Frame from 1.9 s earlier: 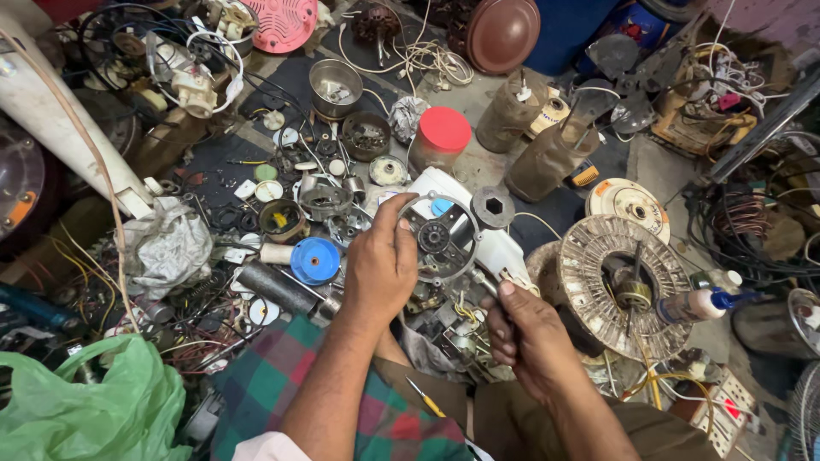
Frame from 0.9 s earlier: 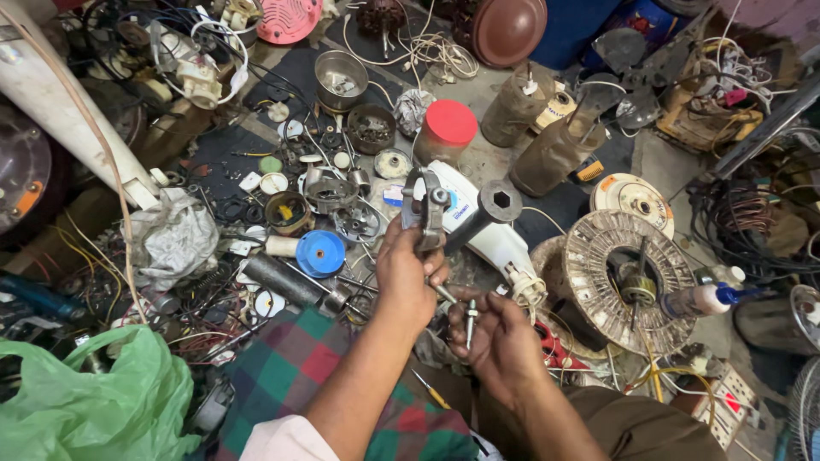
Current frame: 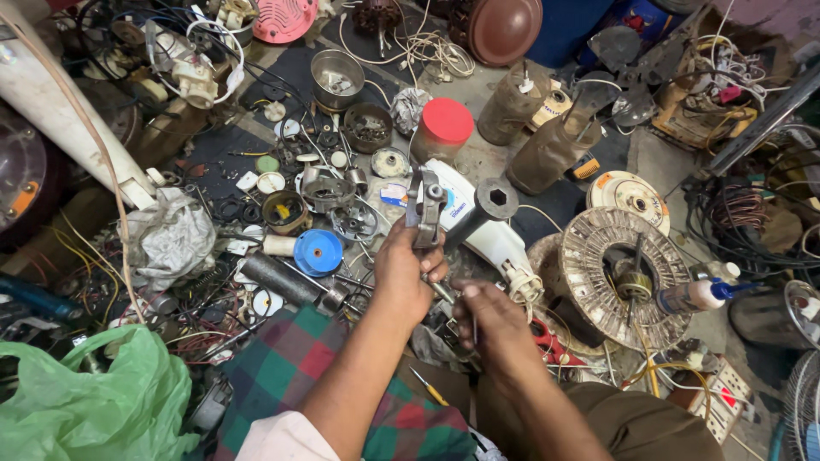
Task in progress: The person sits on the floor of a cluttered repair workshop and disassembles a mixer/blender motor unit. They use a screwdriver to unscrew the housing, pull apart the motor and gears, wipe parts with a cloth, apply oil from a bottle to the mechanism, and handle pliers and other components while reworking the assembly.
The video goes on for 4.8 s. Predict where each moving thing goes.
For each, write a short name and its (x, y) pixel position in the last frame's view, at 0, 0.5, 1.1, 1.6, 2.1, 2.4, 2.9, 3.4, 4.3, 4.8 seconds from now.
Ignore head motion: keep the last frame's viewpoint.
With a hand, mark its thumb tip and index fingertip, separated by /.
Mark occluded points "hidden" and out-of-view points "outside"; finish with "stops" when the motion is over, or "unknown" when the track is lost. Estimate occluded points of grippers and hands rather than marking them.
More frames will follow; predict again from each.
dark-centred round metal motor end cover: (428, 207) (380, 183) (346, 236) (317, 281) stops
silver cross-spoked motor end cover with pivot rod: (327, 188) (327, 188) (321, 186) (370, 185) (431, 199) (431, 201) (435, 204) (432, 202) (437, 205) (439, 206)
short metal pin with collar: (475, 327) (471, 282) (490, 277) (487, 264) (483, 244) hidden hidden hidden hidden hidden
left hand: (416, 228)/(425, 219) (365, 200)/(358, 169) (346, 186)/(327, 210) (339, 174)/(348, 183) (391, 180)/(412, 167) (395, 182)/(416, 169) (404, 183)/(419, 174) (399, 182)/(414, 172) (403, 184)/(421, 177) (409, 184)/(425, 177)
right hand: (472, 291)/(455, 289) (483, 297)/(478, 292) (504, 294)/(495, 291) (503, 285)/(495, 279) (493, 260)/(491, 251) (489, 261)/(488, 252) (506, 252)/(499, 246) (490, 261)/(491, 258) (506, 253)/(489, 273) (500, 261)/(491, 277)

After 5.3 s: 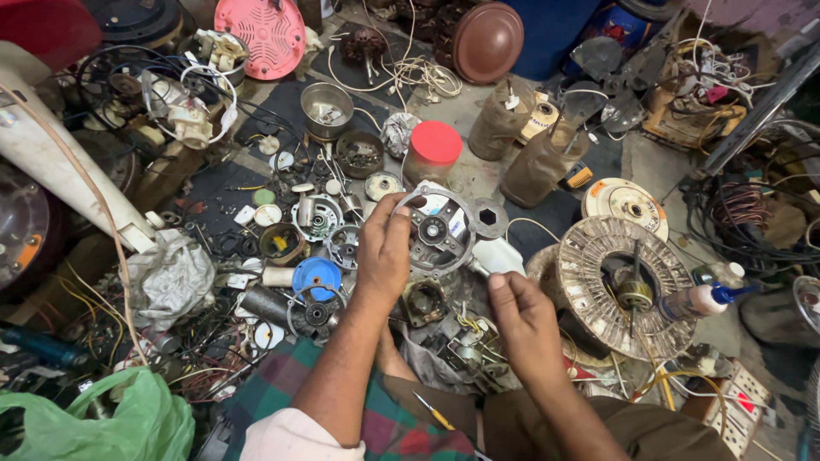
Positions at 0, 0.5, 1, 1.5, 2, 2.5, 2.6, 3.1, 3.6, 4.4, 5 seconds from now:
dark-centred round metal motor end cover: (316, 312) (316, 312) (316, 312) (316, 312) (316, 312) (361, 248) (372, 234) (382, 221) (383, 225) stops
silver cross-spoked motor end cover with pivot rod: (432, 229) (446, 240) (426, 223) (222, 181) (248, 179) (341, 176) (349, 183) (351, 208) (341, 207) (350, 196) (347, 193)
short metal pin with collar: hidden hidden (497, 303) (444, 326) hidden hidden hidden hidden hidden hidden hidden
left hand: (402, 209)/(418, 202) (419, 217)/(431, 209) (390, 204)/(404, 192) (177, 203)/(186, 185) (260, 195)/(255, 179) (334, 195)/(314, 182) (345, 198)/(328, 189) (341, 218)/(341, 223) (331, 214)/(346, 215) (339, 205)/(352, 211) (336, 200)/(344, 204)
right hand: (495, 275)/(489, 299) (494, 276)/(499, 316) (513, 266)/(483, 287) (456, 310)/(448, 298) (376, 306)/(376, 306) (396, 235)/(407, 235) (408, 219)/(418, 218) (440, 222)/(435, 204) (435, 270)/(435, 256) (432, 257)/(442, 241) (442, 258)/(442, 271)

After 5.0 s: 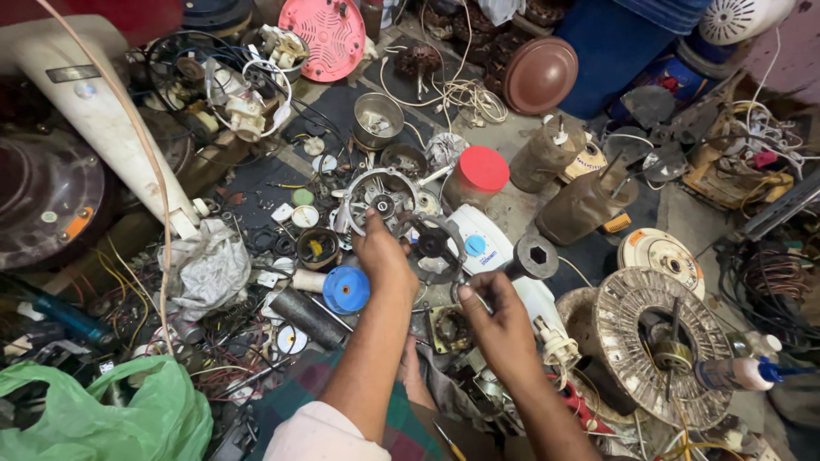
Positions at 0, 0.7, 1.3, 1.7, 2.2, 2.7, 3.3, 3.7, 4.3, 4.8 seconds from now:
dark-centred round metal motor end cover: (433, 247) (373, 345) (234, 370) stops
silver cross-spoked motor end cover with pivot rod: (382, 204) (312, 172) (397, 194) (426, 214) (510, 272) (522, 276) (518, 273) (501, 261) (525, 272) (521, 276)
red-handled pliers: hidden hidden hidden hidden (655, 326) (634, 315) (622, 305) (566, 338) (640, 322) (626, 320)
left hand: (370, 210)/(376, 214) (304, 184)/(307, 177) (370, 186)/(400, 195) (427, 213)/(441, 212) (502, 265)/(510, 272) (512, 270)/(521, 282) (508, 270)/(521, 278) (492, 251)/(487, 233) (513, 269)/(527, 271) (506, 274)/(531, 270)
right hand: (473, 286)/(470, 298) (386, 346)/(392, 336) outside unknown

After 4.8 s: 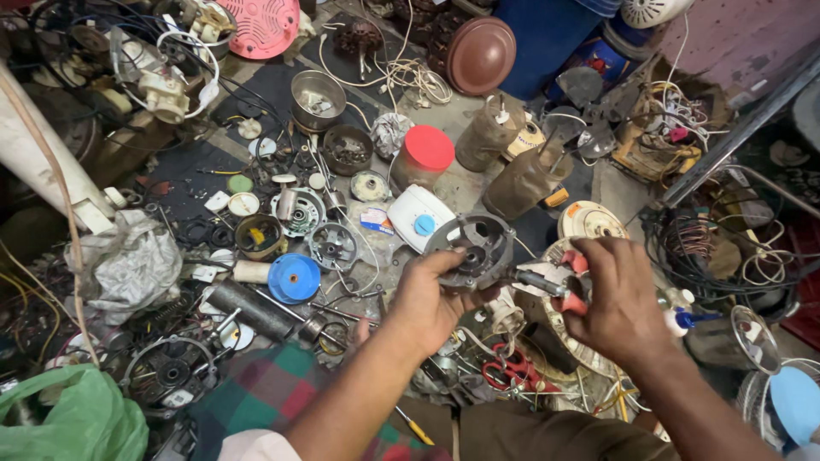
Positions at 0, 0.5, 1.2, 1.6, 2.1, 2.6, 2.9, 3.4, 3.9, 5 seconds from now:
silver cross-spoked motor end cover with pivot rod: (470, 252) (461, 245) (436, 253) (427, 251) (437, 261) (447, 275) (542, 416) (511, 393) (514, 403) (501, 397)
red-handled pliers: (564, 282) (526, 323) (504, 283) (484, 290) (539, 316) outside outside stops
white plastic fan body with blue knob: (446, 246) (446, 246) (446, 246) (446, 246) (446, 246) (446, 246) (446, 246) (446, 246) (457, 255) (457, 258)
left hand: (456, 251)/(480, 245) (442, 240)/(452, 226) (413, 214)/(435, 231) (397, 212)/(418, 223) (409, 212)/(424, 238) (446, 255)/(436, 264) outside/(555, 454) (444, 316)/(447, 286) (454, 329)/(463, 304) (447, 332)/(457, 316)
right hand: (562, 300)/(579, 235) (520, 330)/(546, 292) (535, 302)/(541, 240) (506, 310)/(518, 257) (552, 351)/(594, 275) outside (557, 438)/(521, 406) (498, 414)/(495, 394) (497, 429)/(515, 371) (485, 404)/(488, 392)

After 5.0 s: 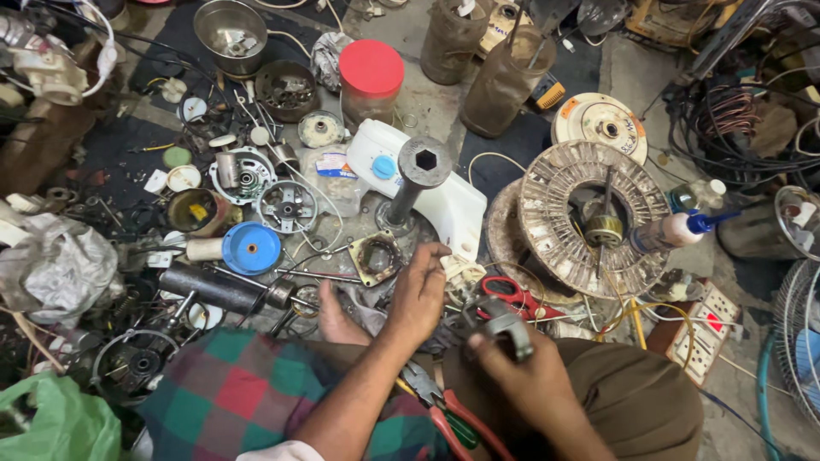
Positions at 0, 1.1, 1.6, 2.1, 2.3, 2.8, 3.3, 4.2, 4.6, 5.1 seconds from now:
silver cross-spoked motor end cover with pivot rod: (500, 329) (461, 347) (435, 343) (418, 355) (419, 355) (443, 361) (458, 375) stops
green-handled screwdriver with yellow-sleeved shaft: (406, 388) (406, 388) (406, 388) (460, 395) (482, 397) (538, 404) (479, 258) (460, 259) stops
left hand: (437, 272)/(447, 253) (443, 281)/(434, 272) (440, 296)/(437, 274) (415, 312)/(426, 287) (417, 313)/(428, 288) (434, 312)/(430, 272) (448, 319)/(439, 281) (451, 318)/(439, 277) (452, 319)/(442, 278) (452, 319)/(445, 279)
right hand: (481, 338)/(488, 324) (466, 357)/(463, 328) (461, 436)/(460, 416) (446, 441)/(445, 420) (438, 442)/(445, 410) (637, 366)/(633, 364) (561, 235)/(567, 205) (501, 228)/(508, 197) (507, 238)/(512, 227) (509, 234)/(514, 216)

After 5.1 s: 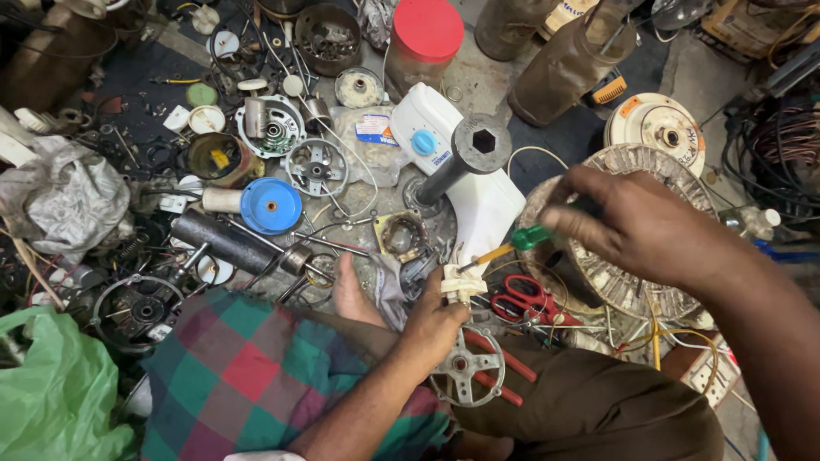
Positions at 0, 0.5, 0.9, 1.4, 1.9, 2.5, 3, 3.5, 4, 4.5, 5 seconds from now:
silver cross-spoked motor end cover with pivot rod: (465, 365) (467, 364) (467, 363) (471, 356) (482, 340) (486, 343) (489, 351) (485, 350) stops
green-handled screwdriver with yellow-sleeved shaft: (495, 254) (499, 255) (500, 253) (525, 230) hidden hidden (515, 252) (505, 257) (499, 248) stops
left hand: (462, 309)/(460, 267) (463, 307)/(459, 266) (463, 308)/(459, 267) (462, 291)/(465, 267) (464, 253)/(474, 271) (505, 291)/(488, 271) (502, 291)/(475, 265) (500, 292)/(486, 272) (494, 292)/(482, 279) (491, 291)/(470, 280) (492, 293)/(473, 281)
right hand: (545, 235)/(553, 216) (559, 232)/(567, 212) (554, 236)/(554, 221) (623, 190)/(636, 159) (490, 401)/(526, 332) (558, 375)/(576, 304) (607, 212)/(621, 193) (589, 223)/(606, 204) (561, 211)/(585, 155) (565, 212)/(587, 161) (562, 213)/(607, 161)

